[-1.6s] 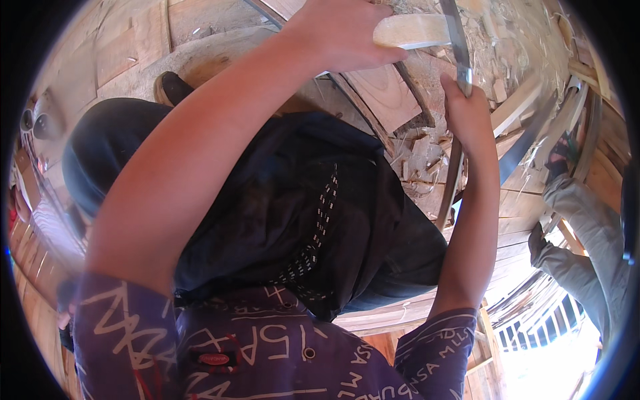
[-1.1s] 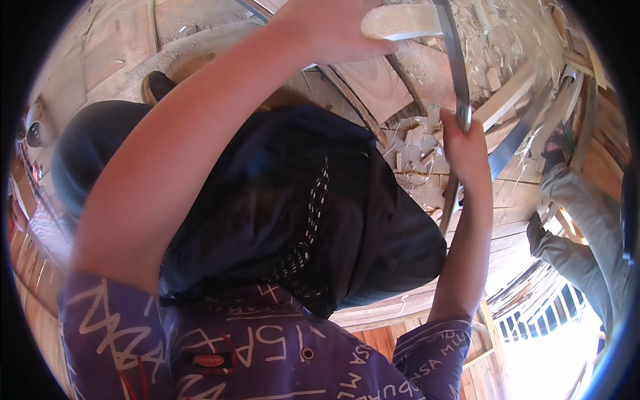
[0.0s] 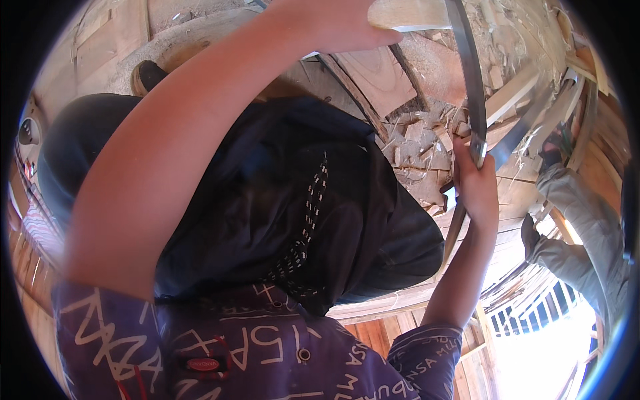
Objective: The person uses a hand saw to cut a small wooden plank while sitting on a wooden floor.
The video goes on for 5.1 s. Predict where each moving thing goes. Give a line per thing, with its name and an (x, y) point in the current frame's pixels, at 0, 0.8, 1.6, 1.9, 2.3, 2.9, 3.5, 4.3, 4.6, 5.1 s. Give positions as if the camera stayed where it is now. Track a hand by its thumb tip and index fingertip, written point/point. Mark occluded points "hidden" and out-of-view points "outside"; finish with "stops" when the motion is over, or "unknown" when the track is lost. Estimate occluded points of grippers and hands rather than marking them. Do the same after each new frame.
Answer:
long-handled hand saw: (478, 138) (470, 145) (478, 170) (475, 149) (471, 145) (472, 155) (470, 75) (477, 119) (466, 53) (468, 97)
left hand: (387, 31)/outside (391, 35)/outside (388, 32)/outside (386, 33)/outside (386, 33)/outside (391, 35)/outside (391, 33)/outside (390, 35)/outside (399, 41)/outside (395, 27)/outside
right hand: (455, 138)/(456, 167) (449, 147)/(448, 174) (460, 177)/(457, 199) (451, 150)/(453, 178) (447, 149)/(451, 178) (448, 157)/(449, 185) (445, 86)/(450, 114) (453, 125)/(456, 153) (445, 66)/(449, 96) (444, 102)/(447, 128)

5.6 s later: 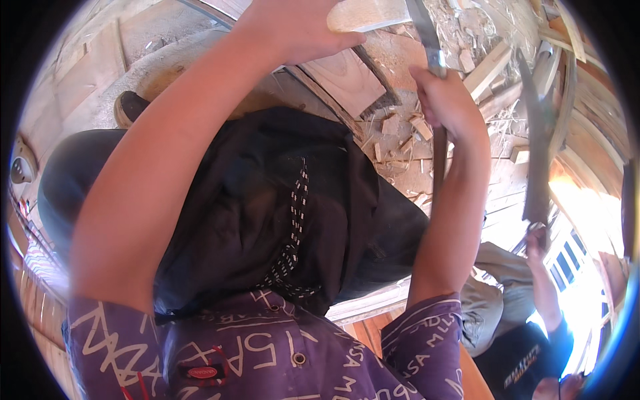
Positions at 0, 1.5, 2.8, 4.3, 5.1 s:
long-handled hand saw: (435, 55) (435, 48) (446, 82) (438, 61) (437, 61)
right hand: (417, 73)/(425, 96) (417, 68)/(426, 101) (422, 97)/(429, 125) (418, 78)/(423, 104) (412, 78)/(420, 104)

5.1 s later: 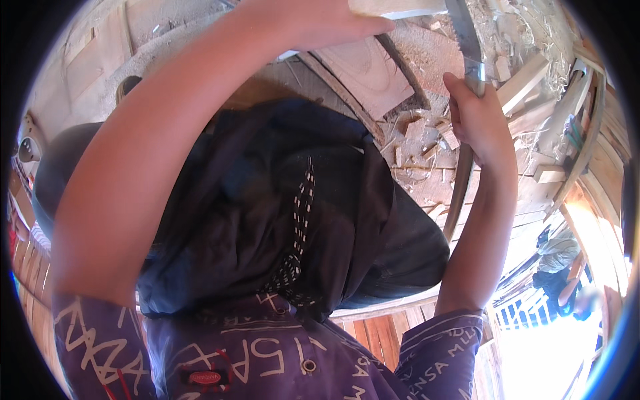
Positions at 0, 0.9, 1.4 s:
long-handled hand saw: (474, 67) (454, 68) (456, 143)
left hand: (374, 20)/outside (373, 26)/outside (235, 12)/outside
right hand: (446, 83)/(451, 111) (428, 83)/(438, 96) (450, 182)/(468, 167)

